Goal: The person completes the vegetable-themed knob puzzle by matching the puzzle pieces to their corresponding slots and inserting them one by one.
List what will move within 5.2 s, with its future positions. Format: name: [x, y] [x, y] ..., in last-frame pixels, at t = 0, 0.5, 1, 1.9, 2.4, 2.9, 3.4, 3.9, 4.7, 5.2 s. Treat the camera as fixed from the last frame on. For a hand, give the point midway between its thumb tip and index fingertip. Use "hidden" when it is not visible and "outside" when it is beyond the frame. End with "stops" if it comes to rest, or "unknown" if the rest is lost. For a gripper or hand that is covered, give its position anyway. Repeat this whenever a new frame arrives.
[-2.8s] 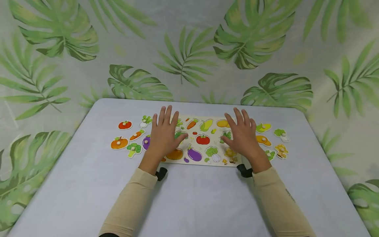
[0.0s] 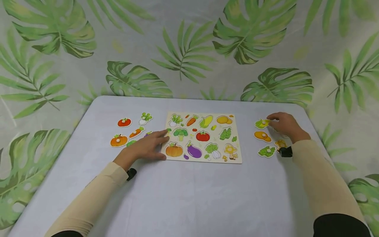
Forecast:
yellow-green corn puzzle piece: [262, 124] [262, 124] [262, 124] [258, 119] [248, 115] [228, 114] [217, 117] [209, 121] [207, 122] [206, 122]
right hand: [270, 121] [264, 124] [264, 124] [260, 118] [249, 114] [229, 114] [218, 115] [211, 119] [208, 121] [207, 122]

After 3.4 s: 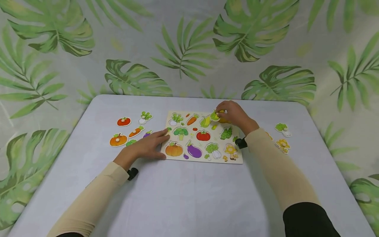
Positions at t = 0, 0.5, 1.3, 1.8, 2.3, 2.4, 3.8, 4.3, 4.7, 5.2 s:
yellow-green corn puzzle piece: [217, 116] [210, 120] stops
right hand: [218, 114] [212, 118] [208, 120] [208, 121] [208, 121] [207, 121] [252, 129] [266, 135] stops

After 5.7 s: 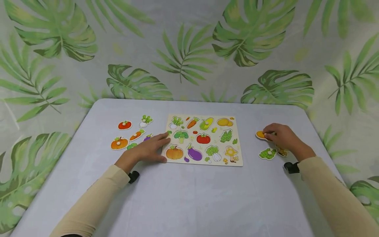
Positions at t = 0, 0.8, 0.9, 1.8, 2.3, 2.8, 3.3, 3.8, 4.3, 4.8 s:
orange-brown potato puzzle piece: [264, 136] [263, 130] [263, 130] [254, 127] [247, 126] [241, 125] [233, 120] [226, 121] stops
right hand: [265, 134] [265, 130] [264, 129] [255, 127] [248, 126] [242, 124] [235, 119] [229, 119] [227, 120] [226, 121]

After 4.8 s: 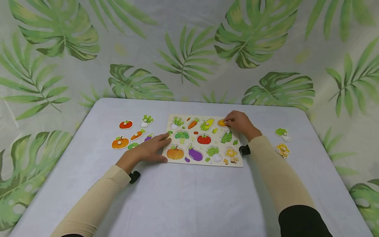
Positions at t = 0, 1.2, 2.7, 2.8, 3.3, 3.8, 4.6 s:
right hand: [227, 122] [226, 122] [286, 130] [286, 131] [284, 134] stops

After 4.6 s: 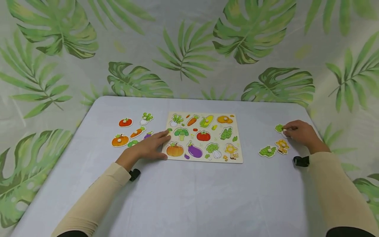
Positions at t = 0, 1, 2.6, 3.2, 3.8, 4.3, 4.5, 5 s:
green-white cabbage puzzle piece: [282, 130] [277, 126] [228, 138] [215, 148] stops
right hand: [285, 130] [279, 125] [230, 139] [218, 149] [215, 152] stops

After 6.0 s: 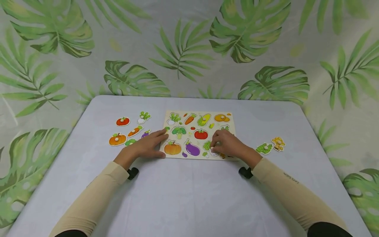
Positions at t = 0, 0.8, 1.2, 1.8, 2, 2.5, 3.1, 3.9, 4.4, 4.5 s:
right hand: [213, 150] [219, 147] [235, 138] [262, 133] [271, 133] [281, 140] [280, 144] stops

